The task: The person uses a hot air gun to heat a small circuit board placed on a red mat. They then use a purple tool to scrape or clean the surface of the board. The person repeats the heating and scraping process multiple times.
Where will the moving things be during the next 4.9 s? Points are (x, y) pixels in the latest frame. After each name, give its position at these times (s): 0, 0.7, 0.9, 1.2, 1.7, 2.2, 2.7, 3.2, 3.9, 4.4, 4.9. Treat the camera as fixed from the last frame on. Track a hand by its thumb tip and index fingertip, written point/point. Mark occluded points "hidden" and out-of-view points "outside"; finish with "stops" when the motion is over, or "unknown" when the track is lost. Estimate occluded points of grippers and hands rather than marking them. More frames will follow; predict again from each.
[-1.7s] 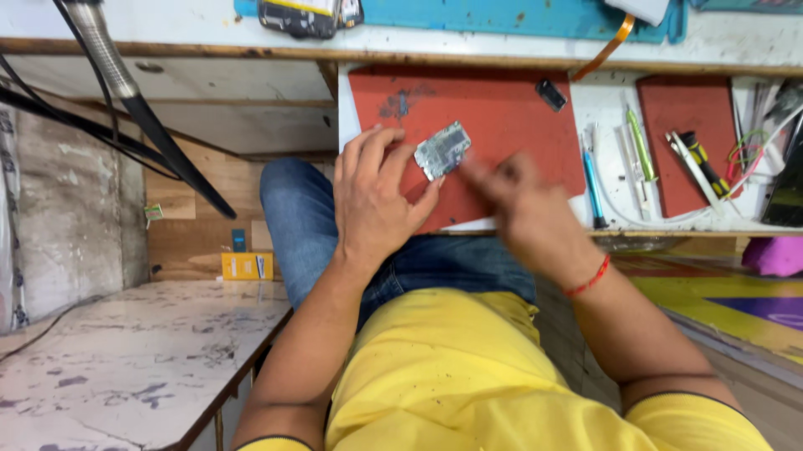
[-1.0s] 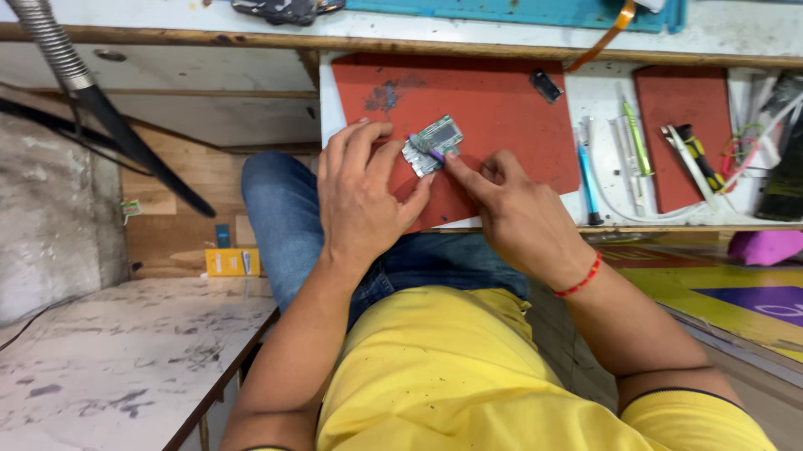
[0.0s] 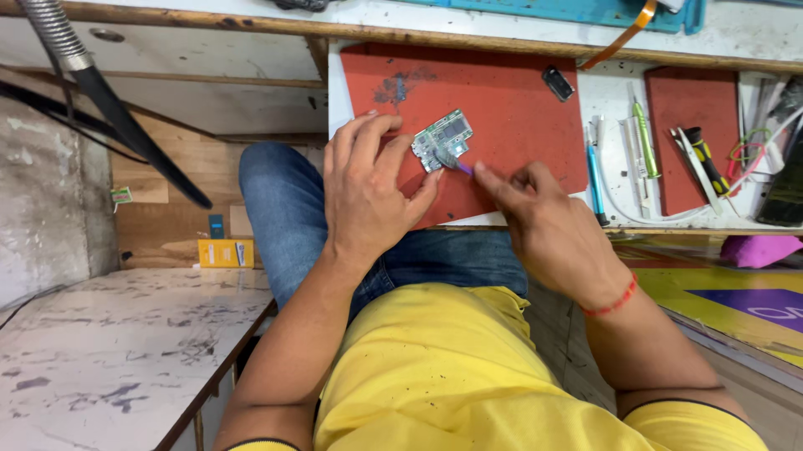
purple toothbrush: (465, 169) (447, 166) (442, 169) (447, 159) (453, 162) (464, 136) (469, 136) (471, 123) (476, 128) (471, 145) (466, 148)

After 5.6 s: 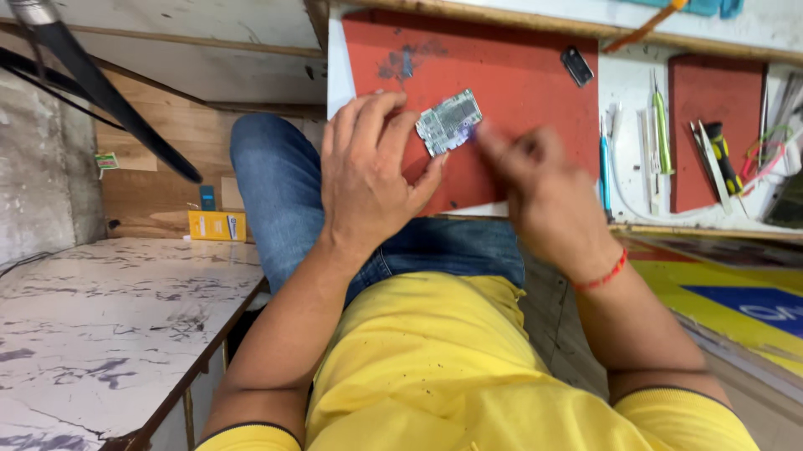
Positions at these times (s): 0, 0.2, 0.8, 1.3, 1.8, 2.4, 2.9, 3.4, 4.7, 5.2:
purple toothbrush: (472, 129) (485, 104) (454, 141) (483, 100) (476, 112) (449, 156) (457, 145) (464, 140) (471, 133) (454, 154)
right hand: (511, 177)/(481, 130) (514, 169)/(483, 124) (513, 182)/(474, 138) (512, 156)/(479, 112) (503, 174)/(475, 131) (497, 178)/(467, 135) (504, 172)/(477, 131) (515, 178)/(478, 134) (523, 177)/(485, 129) (504, 178)/(477, 133)

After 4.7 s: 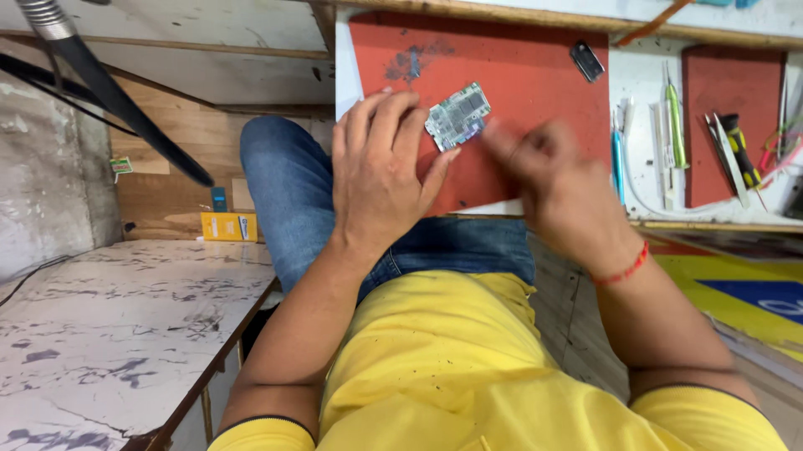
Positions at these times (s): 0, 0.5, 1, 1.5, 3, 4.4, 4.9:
purple toothbrush: (479, 127) (462, 148) (478, 118) (491, 88) (449, 159) (470, 114) (476, 112)
small green circuit board: (457, 116) (460, 114) (463, 108) (460, 110) (437, 124) (437, 111) (437, 111)
left hand: (453, 154)/(426, 107) (453, 152)/(427, 107) (454, 149)/(428, 107) (454, 146)/(427, 104) (427, 163)/(397, 106) (502, 378)/(481, 302) (542, 344)/(511, 261)
right hand: (532, 170)/(494, 122) (513, 172)/(485, 126) (523, 164)/(492, 117) (521, 146)/(496, 100) (484, 191)/(455, 142) (501, 165)/(478, 120) (501, 159)/(474, 114)

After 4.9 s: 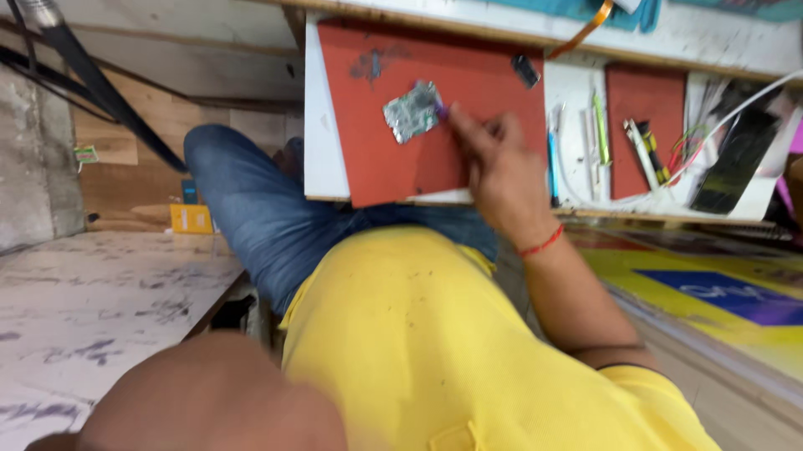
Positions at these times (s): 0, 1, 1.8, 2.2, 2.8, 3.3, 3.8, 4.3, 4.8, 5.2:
purple toothbrush: (442, 113) (442, 114) (423, 135) (442, 100) (450, 105) (446, 102) (433, 137) (426, 145) (436, 127) (429, 129)
small green circuit board: (413, 113) (412, 125) (420, 110) (423, 106) (427, 103) (421, 106) (421, 110) (421, 120) (427, 112) (427, 114)
left hand: (490, 304)/(464, 236) (407, 156)/(384, 121) (410, 146)/(386, 105) (417, 140)/(387, 100) (412, 140)/(390, 98) (406, 136)/(387, 97) (407, 141)/(390, 99) (417, 150)/(394, 104) stops
right hand: (464, 156)/(440, 114) (468, 169)/(446, 127) (479, 170)/(444, 121) (469, 160)/(448, 111) (494, 162)/(453, 113) (486, 162)/(448, 109) (469, 172)/(430, 116) (479, 176)/(446, 129) (481, 176)/(447, 126) (470, 165)/(447, 119)

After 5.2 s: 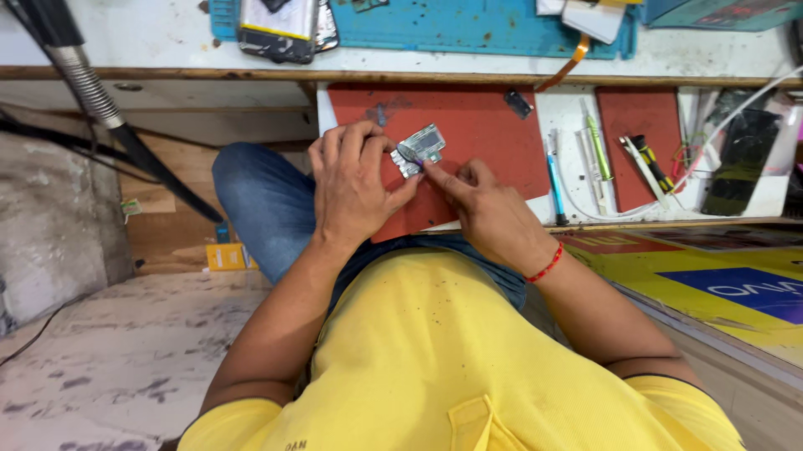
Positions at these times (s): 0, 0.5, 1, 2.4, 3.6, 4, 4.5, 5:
purple toothbrush: (420, 163) (420, 174) (493, 138) (527, 152) stops
black hot air gun: (53, 23) (53, 23) outside (303, 197) (338, 203) (340, 205) (341, 201) (341, 194)
left hand: (414, 179)/(388, 149) (412, 180)/(388, 149) (96, 33)/outside (342, 174)/(344, 164) (375, 184)/(366, 161) (377, 183)/(367, 161) (383, 183)/(373, 161) (384, 182)/(372, 158)
right hand: (460, 191)/(435, 153) (463, 194)/(435, 158) (497, 161)/(496, 136) (429, 179)/(425, 130) (445, 162)/(438, 132) (446, 161)/(439, 132) stops

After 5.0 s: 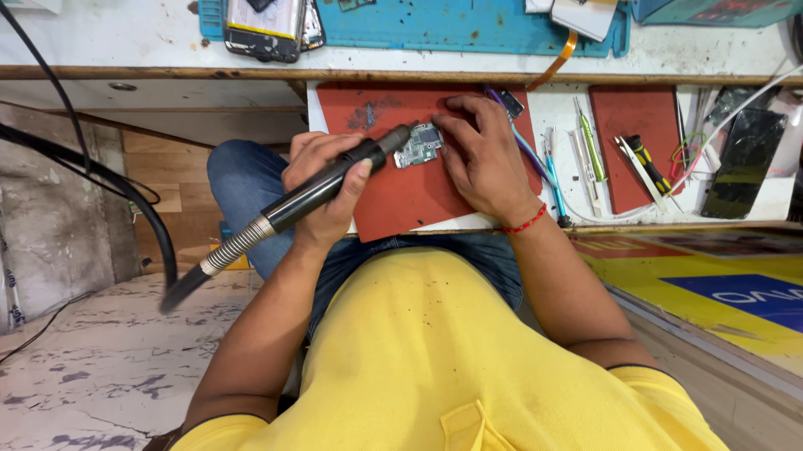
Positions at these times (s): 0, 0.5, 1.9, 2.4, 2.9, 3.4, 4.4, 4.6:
right hand: (445, 147)/(436, 117) (442, 143)/(435, 112) (455, 136)/(450, 105) (453, 136)/(447, 104) (452, 138)/(445, 103) (453, 140)/(442, 106) (446, 142)/(441, 108) (443, 147)/(436, 114)

